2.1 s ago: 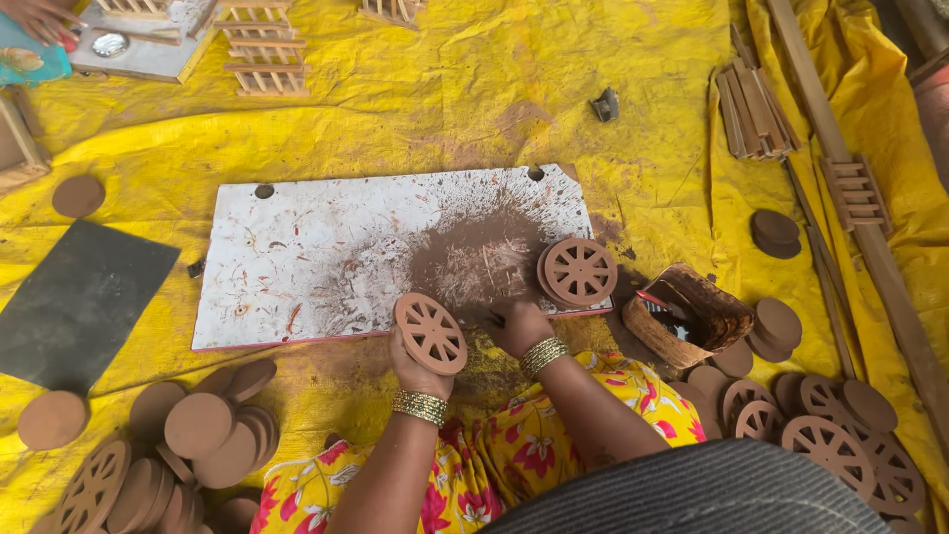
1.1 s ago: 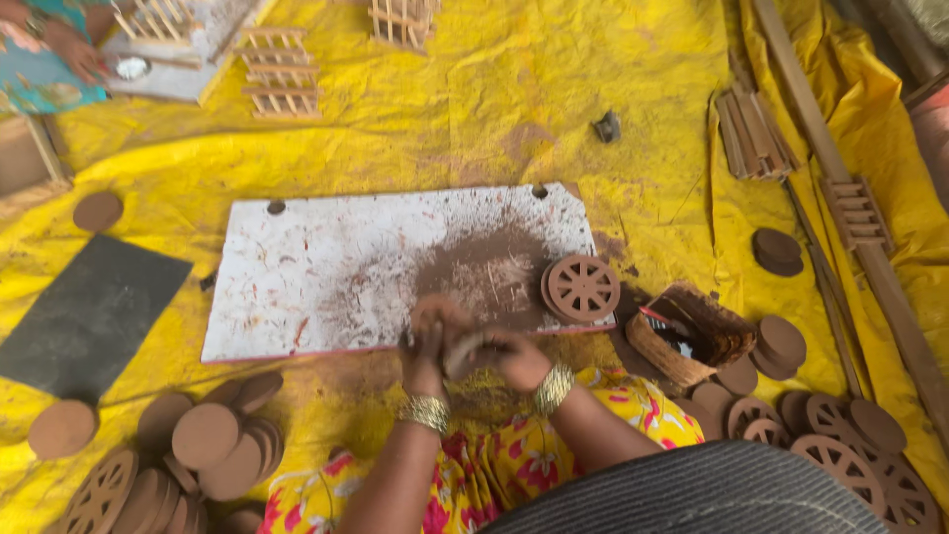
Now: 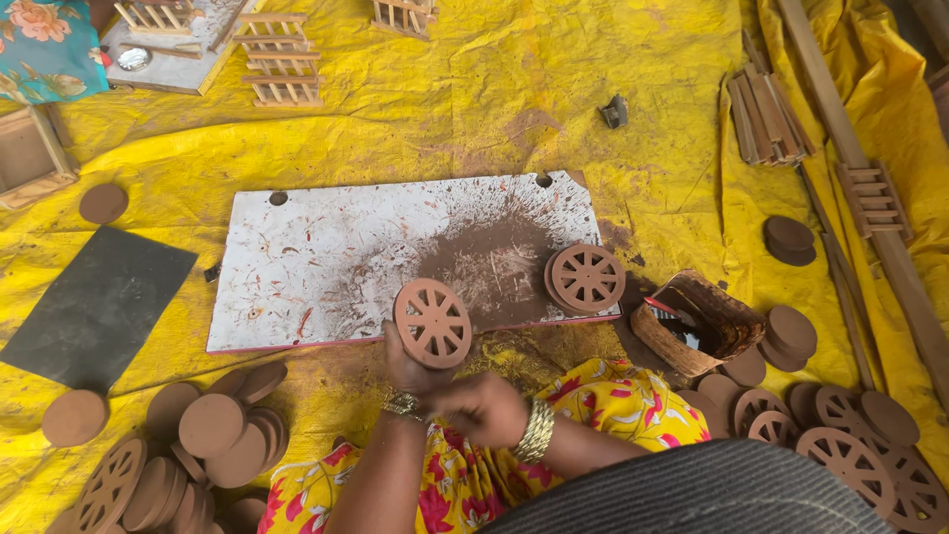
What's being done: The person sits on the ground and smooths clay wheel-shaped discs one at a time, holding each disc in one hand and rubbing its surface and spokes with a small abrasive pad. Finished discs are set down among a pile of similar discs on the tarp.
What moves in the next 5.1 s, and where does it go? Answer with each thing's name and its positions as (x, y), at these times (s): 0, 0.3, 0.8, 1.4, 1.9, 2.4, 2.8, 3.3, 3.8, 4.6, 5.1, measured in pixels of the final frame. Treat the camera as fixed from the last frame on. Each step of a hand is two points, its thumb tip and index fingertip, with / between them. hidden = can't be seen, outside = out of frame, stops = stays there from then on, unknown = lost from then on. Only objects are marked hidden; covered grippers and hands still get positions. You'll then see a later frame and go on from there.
spoked clay wheel: (433, 323) (471, 321) (421, 321) (419, 323) (443, 330) (455, 343) (443, 326) (438, 327) (434, 332) (446, 338) (449, 339)
small grey abrasive pad: (430, 408) (459, 339) (458, 389) (430, 377) (456, 334) (468, 328) (442, 339) (440, 351) (432, 361) (469, 355) (469, 357)
left hand: (384, 319)/(434, 297) (409, 331)/(468, 319) (382, 315)/(410, 298) (369, 324)/(410, 303) (422, 330)/(447, 315) (445, 333)/(465, 325) (412, 323)/(449, 316) (412, 322)/(440, 312) (408, 327)/(430, 312) (429, 329)/(448, 318) (431, 328)/(447, 320)
right hand: (455, 393)/(440, 392) (462, 361)/(444, 341) (482, 396)/(450, 385) (459, 380)/(431, 371) (465, 359)/(450, 326) (473, 349)/(468, 311) (463, 366)/(445, 336) (463, 374)/(447, 341) (462, 381)/(443, 349) (467, 369)/(456, 343) (462, 375)/(457, 351)

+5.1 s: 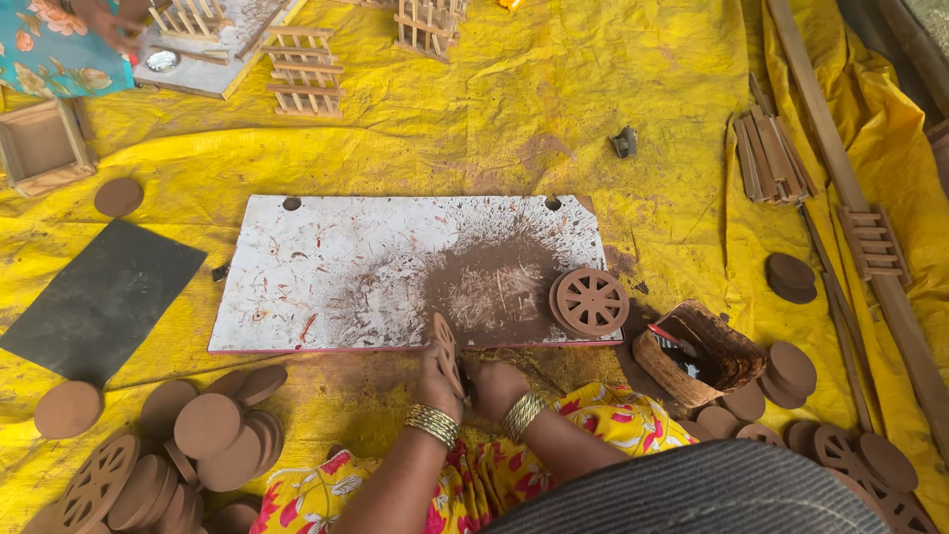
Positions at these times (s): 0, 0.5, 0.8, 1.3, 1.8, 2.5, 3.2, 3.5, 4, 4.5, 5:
spoked clay wheel: (448, 355) (443, 354) (429, 350) (434, 356) (442, 367) (459, 366) (456, 365) (448, 363) (455, 364) (439, 348) (452, 356)
small grey abrasive pad: (467, 374) (461, 377) (445, 384) (450, 385) (455, 387) (473, 382) (467, 380) (464, 384) (466, 378) (459, 358) (491, 366)
left hand: (431, 342)/(447, 336) (434, 340)/(447, 342) (420, 335)/(430, 325) (415, 327)/(423, 320) (433, 329)/(440, 332) (457, 340)/(458, 349) (450, 339)/(450, 342) (443, 338)/(439, 326) (451, 342)/(459, 345) (432, 338)/(445, 331) (416, 336)/(451, 330)
right hand: (460, 392)/(455, 366) (464, 399)/(460, 370) (459, 392)/(451, 367) (464, 387)/(455, 364) (466, 389)/(460, 376) (470, 388)/(467, 371) (462, 393)/(465, 373) (463, 390)/(464, 372) (463, 393)/(468, 373) (468, 368)/(458, 339) (473, 368)/(462, 348)

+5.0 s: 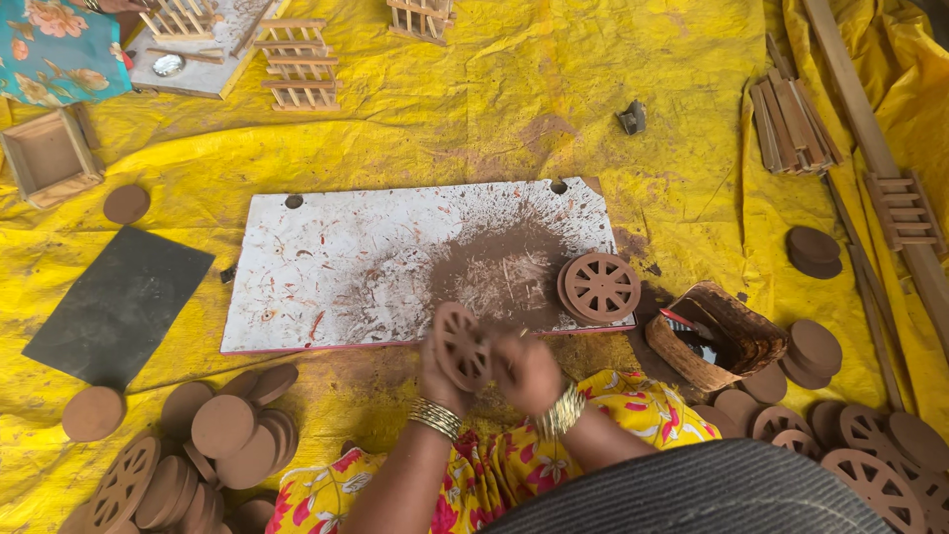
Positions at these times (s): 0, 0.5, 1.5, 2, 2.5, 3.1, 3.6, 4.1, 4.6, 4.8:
spoked clay wheel: (461, 347) (440, 363) (331, 366) outside outside outside hidden hidden hidden hidden
spoked clay wheel: (602, 286) (602, 286) (602, 286) (602, 286) (602, 286) (602, 286) (600, 286) (600, 285) (450, 337) (452, 364)
small grey abrasive pad: (501, 356) (448, 389) (502, 378) (521, 344) (514, 366) (497, 385) (565, 333) (555, 322) (485, 382) (482, 353)
left hand: (426, 328)/(461, 320) (405, 333)/(432, 313) (286, 332)/(312, 294) outside outside/(123, 512) (304, 455)/(309, 428) (507, 337)/(508, 323) (492, 352)/(495, 340) (419, 326)/(450, 297) (399, 341)/(463, 322)
right hand: (483, 358)/(471, 339) (467, 403)/(451, 391) (501, 380)/(498, 369) (509, 342)/(522, 331) (511, 365)/(512, 345) (487, 388)/(497, 375) (562, 326)/(563, 314) (557, 315)/(557, 302) (496, 366)/(487, 366) (495, 345)/(488, 343)

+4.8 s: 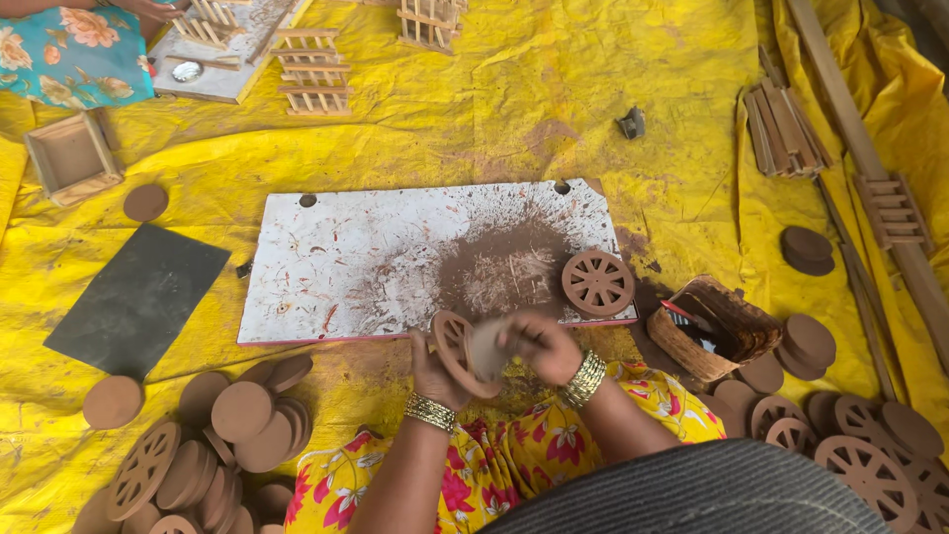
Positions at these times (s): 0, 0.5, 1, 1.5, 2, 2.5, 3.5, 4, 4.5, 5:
spoked clay wheel: (461, 355) (466, 343) (456, 349) (451, 346) (442, 346) (437, 345) (455, 348) (470, 359) (456, 338) (438, 343)
small grey abrasive pad: (488, 347) (438, 355) (456, 341) (444, 361) (448, 363) (449, 369) (458, 350) (462, 344) (449, 384) (464, 383)
left hand: (407, 336)/(468, 320) (417, 325)/(468, 318) (426, 335)/(465, 331) (409, 329)/(446, 323) (396, 331)/(423, 318) (392, 332)/(412, 313) (422, 327)/(449, 320) (435, 328)/(468, 321) (427, 328)/(458, 324) (413, 327)/(450, 329)
right hand: (501, 340)/(494, 338) (460, 393)/(441, 362) (466, 366)/(460, 331) (459, 382)/(447, 345) (464, 389)/(449, 350) (468, 392)/(457, 352) (466, 350)/(465, 340) (467, 340)/(464, 333) (462, 365)/(462, 357) (472, 372)/(471, 365)

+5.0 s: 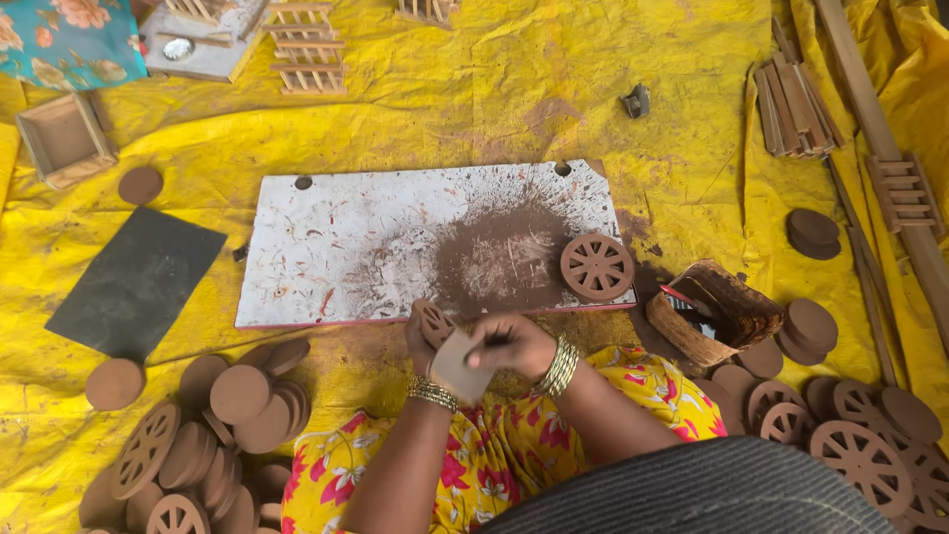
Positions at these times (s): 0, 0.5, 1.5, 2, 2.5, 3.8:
spoked clay wheel: (436, 326) (480, 313) (427, 309) (442, 309) (466, 318) (427, 316)
small grey abrasive pad: (463, 366) (503, 285) (431, 365) (433, 329) (452, 312) (459, 325)
left hand: (412, 310)/(449, 312) (433, 305)/(472, 299) (406, 311)/(432, 285) (396, 304)/(435, 292) (420, 309)/(457, 296) (393, 310)/(421, 292)
right hand: (471, 355)/(470, 348) (515, 283)/(518, 278) (466, 370)/(432, 354) (469, 358)/(440, 324) (466, 344)/(447, 301) (471, 364)/(452, 314)

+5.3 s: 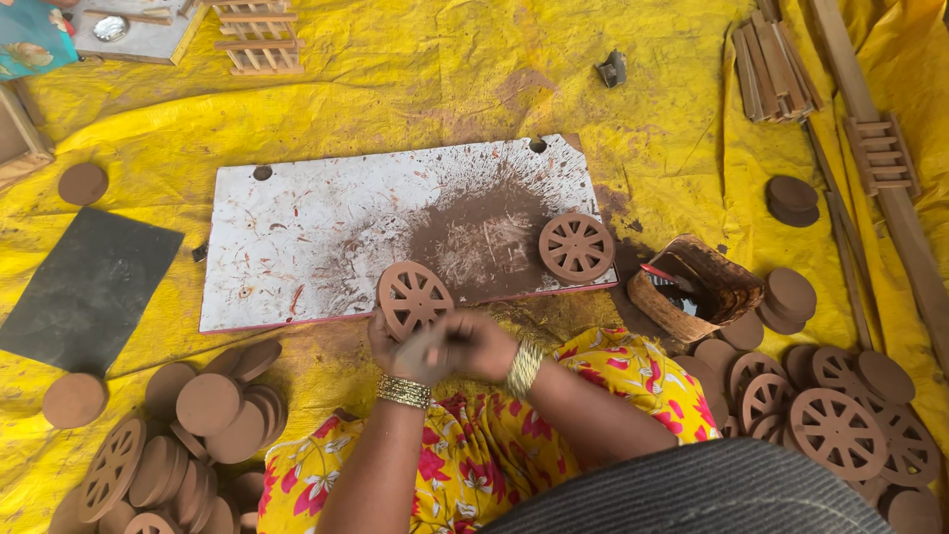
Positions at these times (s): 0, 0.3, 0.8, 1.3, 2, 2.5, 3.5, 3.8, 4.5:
spoked clay wheel: (415, 301) (408, 305) (420, 306) (433, 310) (374, 322) outside hidden hidden hidden
spoked clay wheel: (575, 246) (575, 246) (575, 246) (575, 246) (575, 246) (575, 246) (576, 245) (577, 246) (429, 319)
small grey abrasive pad: (420, 356) (460, 307) (478, 291) (480, 290) (491, 307) (498, 317) (531, 286) (525, 283) (468, 345)
left hand: (375, 315)/(405, 292) (370, 309)/(392, 284) (383, 304)/(406, 283) (396, 310)/(420, 292) (309, 345)/(336, 301) outside (484, 316)/(482, 304) (495, 332)/(495, 325) (370, 308)/(426, 279)
right hand: (436, 356)/(431, 338) (468, 322)/(456, 312) (482, 293)/(485, 288) (473, 305)/(472, 296) (487, 304)/(488, 285) (495, 318)/(499, 305) (533, 293)/(530, 267) (532, 283)/(530, 263) (467, 337)/(460, 329)

